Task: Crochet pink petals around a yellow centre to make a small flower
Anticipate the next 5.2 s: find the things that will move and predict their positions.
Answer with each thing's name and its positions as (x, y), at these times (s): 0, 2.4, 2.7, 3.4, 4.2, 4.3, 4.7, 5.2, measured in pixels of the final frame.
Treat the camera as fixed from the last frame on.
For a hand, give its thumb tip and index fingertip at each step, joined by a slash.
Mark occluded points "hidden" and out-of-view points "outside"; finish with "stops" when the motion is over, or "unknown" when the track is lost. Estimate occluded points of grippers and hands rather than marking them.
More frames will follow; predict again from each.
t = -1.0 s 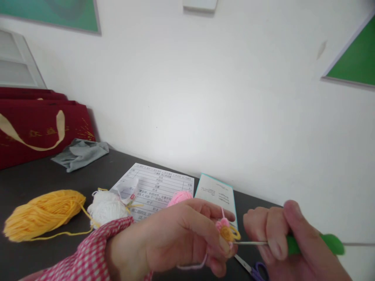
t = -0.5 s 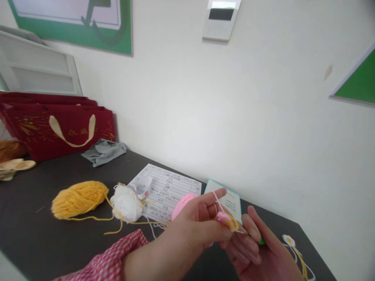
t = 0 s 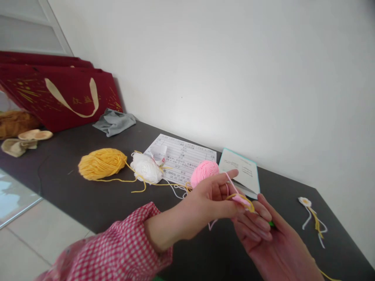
green-handled crochet hook: (270, 224) (251, 237) (263, 231) (266, 230) (266, 215) (264, 210) (250, 204) (246, 206)
pink crochet flower with yellow centre: (243, 202) (226, 207) (226, 209) (225, 209) (225, 202) (225, 202) (225, 200) (225, 199)
left hand: (257, 213)/(244, 173) (228, 217)/(224, 205) (230, 218)/(227, 207) (226, 216)/(235, 210) (236, 208)/(236, 202) (236, 208)/(236, 201) (237, 205)/(235, 195) (238, 205)/(235, 194)
right hand: (258, 194)/(264, 217) (269, 261)/(266, 248) (246, 223)/(253, 243) (257, 214)/(253, 242) (268, 195)/(255, 216) (263, 189)/(253, 216) (245, 186)/(248, 210) (241, 188)/(244, 208)

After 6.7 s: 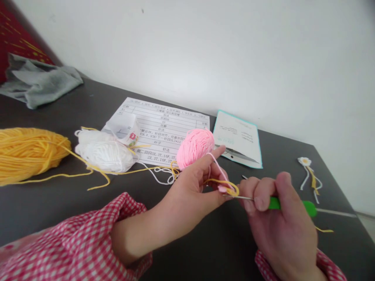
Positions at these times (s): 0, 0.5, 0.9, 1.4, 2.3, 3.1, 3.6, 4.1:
green-handled crochet hook: (284, 205) (337, 258) (273, 194) (257, 192) (300, 213) (273, 209) (271, 200) (271, 203)
pink crochet flower with yellow centre: (227, 190) (233, 201) (230, 183) (225, 181) (223, 178) (225, 181) (225, 188) (224, 193)
left hand: (245, 196)/(230, 150) (249, 209)/(238, 140) (247, 191)/(234, 154) (238, 184)/(228, 168) (243, 181)/(225, 152) (244, 192)/(231, 173) (235, 167)/(227, 156) (226, 164)/(221, 161)
right hand: (281, 172)/(262, 211) (345, 225)/(268, 247) (267, 165)/(265, 198) (248, 166)/(254, 192) (301, 181)/(264, 201) (230, 185)/(231, 185) (229, 184)/(228, 192) (227, 188)/(227, 197)

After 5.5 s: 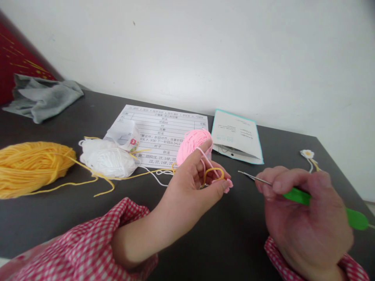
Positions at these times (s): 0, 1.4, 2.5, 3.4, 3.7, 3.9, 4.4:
green-handled crochet hook: (316, 203) (316, 204) (311, 196) (313, 201) stops
pink crochet flower with yellow centre: (226, 184) (227, 191) stops
left hand: (235, 180)/(215, 140) (244, 198)/(222, 151) (246, 183)/(228, 152) (238, 184)/(226, 152) (240, 185)/(227, 152) (239, 184)/(226, 152) (247, 183)/(228, 152)
right hand: (309, 169)/(282, 194) (287, 168)/(277, 206) (290, 163)/(283, 203) (293, 166)/(282, 204) (295, 166)/(281, 202) stops

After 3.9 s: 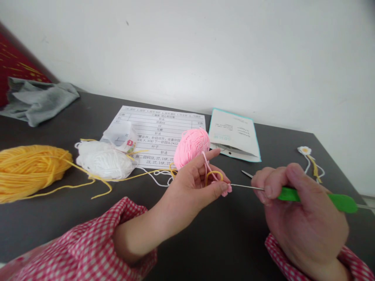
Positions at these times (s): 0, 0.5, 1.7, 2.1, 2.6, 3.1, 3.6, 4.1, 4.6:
green-handled crochet hook: (309, 198) (308, 198) (272, 182) (261, 185) (282, 186) (301, 204) (265, 183) (263, 186) (281, 207)
pink crochet flower with yellow centre: (225, 188) (225, 188) (230, 198) (229, 199) (227, 196) (226, 198) (232, 195) (229, 186) (234, 184)
left hand: (236, 183)/(223, 151) (243, 182)/(224, 151) (247, 197)/(233, 163) (245, 194)/(235, 164) (240, 191)/(231, 163) (241, 193)/(228, 162) (247, 202)/(228, 160) (248, 196)/(217, 147) (249, 199)/(218, 139)
right hand: (291, 163)/(276, 199) (289, 163)/(275, 199) (255, 161)/(265, 192) (246, 163)/(258, 192) (264, 159)/(268, 194) (280, 171)/(268, 211) (249, 162)/(259, 189) (264, 163)/(250, 185) (234, 191)/(252, 191)

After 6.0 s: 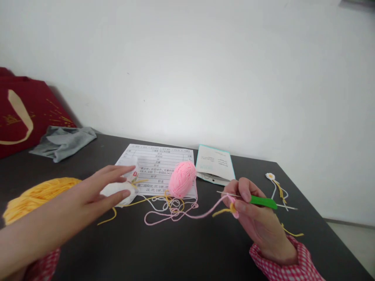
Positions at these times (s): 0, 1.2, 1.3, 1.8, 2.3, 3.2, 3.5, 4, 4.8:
green-handled crochet hook: (261, 201) (254, 207) (252, 208) (243, 202) (260, 210) (239, 244) (234, 241) (237, 250) (237, 198)
pink crochet flower with yellow centre: (233, 207) (221, 198) (219, 199) (220, 217) (220, 221) (211, 204) (206, 196) (206, 199) (208, 216)
right hand: (234, 202)/(247, 204) (224, 199)/(237, 204) (223, 199)/(235, 204) (239, 183)/(232, 212) (253, 187)/(243, 224) (224, 217)/(218, 229) (217, 219)/(215, 227) (210, 233)/(210, 225) (224, 182)/(230, 209)

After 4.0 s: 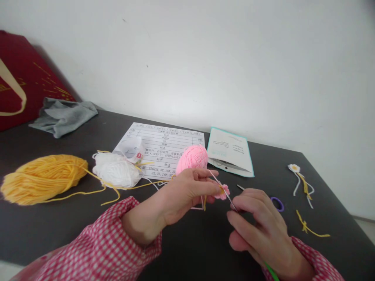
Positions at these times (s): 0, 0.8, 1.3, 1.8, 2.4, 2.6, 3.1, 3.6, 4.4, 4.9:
green-handled crochet hook: (267, 265) (266, 197) (247, 196) (252, 198) (295, 241) (248, 224) (281, 212) (269, 205) (299, 239) (256, 198)
pink crochet flower with yellow centre: (222, 192) (223, 212) (223, 196) (223, 199) (224, 205) (225, 209) (224, 199) (220, 199) (223, 205) (222, 192)
left hand: (235, 191)/(225, 180) (229, 216)/(235, 203) (231, 198)/(235, 166) (230, 202)/(230, 163) (242, 213)/(236, 182) (242, 216)/(239, 195) (239, 201)/(237, 179) (233, 201)/(234, 184) (236, 209)/(237, 187) (239, 195)/(228, 169)
right hand: (230, 239)/(225, 222) (249, 174)/(254, 207) (235, 177)/(244, 197) (241, 176)/(248, 199) (287, 231)/(246, 225) (286, 270)/(249, 235) (282, 187)/(258, 215) (266, 179)/(252, 208) (297, 217)/(258, 232) (247, 177)/(251, 201)

